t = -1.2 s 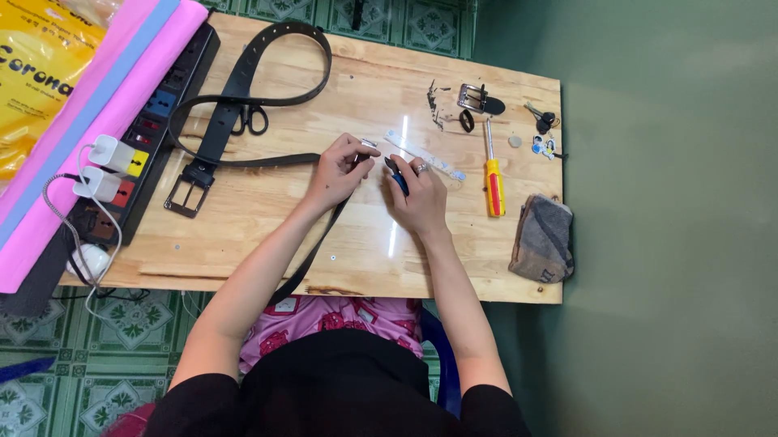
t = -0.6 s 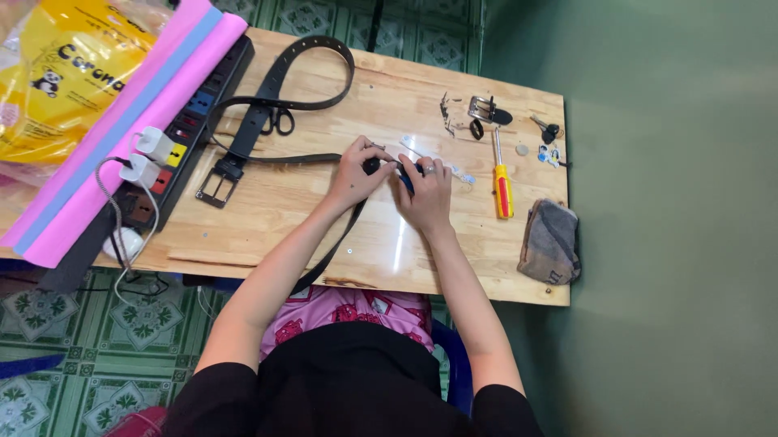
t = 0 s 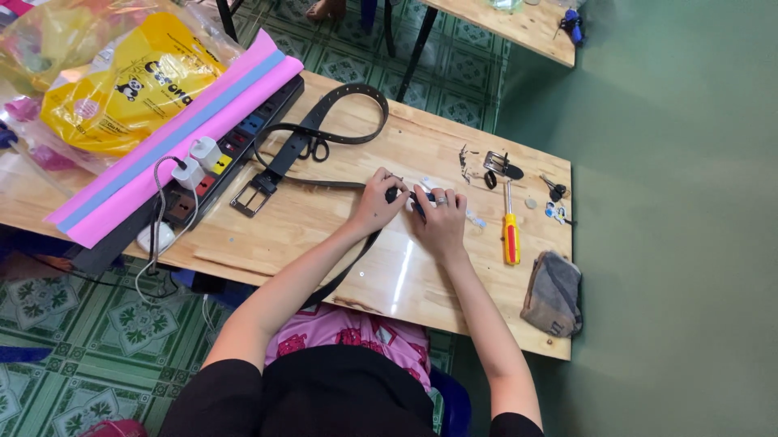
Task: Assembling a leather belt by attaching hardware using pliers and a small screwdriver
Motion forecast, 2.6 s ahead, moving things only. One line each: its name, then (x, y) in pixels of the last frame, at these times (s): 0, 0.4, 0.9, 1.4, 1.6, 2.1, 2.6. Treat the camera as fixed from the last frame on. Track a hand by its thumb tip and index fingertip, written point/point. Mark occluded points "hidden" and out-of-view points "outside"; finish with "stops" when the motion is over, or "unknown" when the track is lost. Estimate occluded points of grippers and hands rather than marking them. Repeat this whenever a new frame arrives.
blue-handled pliers: (418, 205) (433, 202) (441, 204) (434, 208) (432, 209) stops
right hand: (411, 204)/(413, 187) (423, 200)/(427, 184) (431, 202)/(437, 188) (422, 205)/(427, 193) (416, 208)/(425, 196) (416, 199)/(419, 198) (418, 202)/(419, 202)

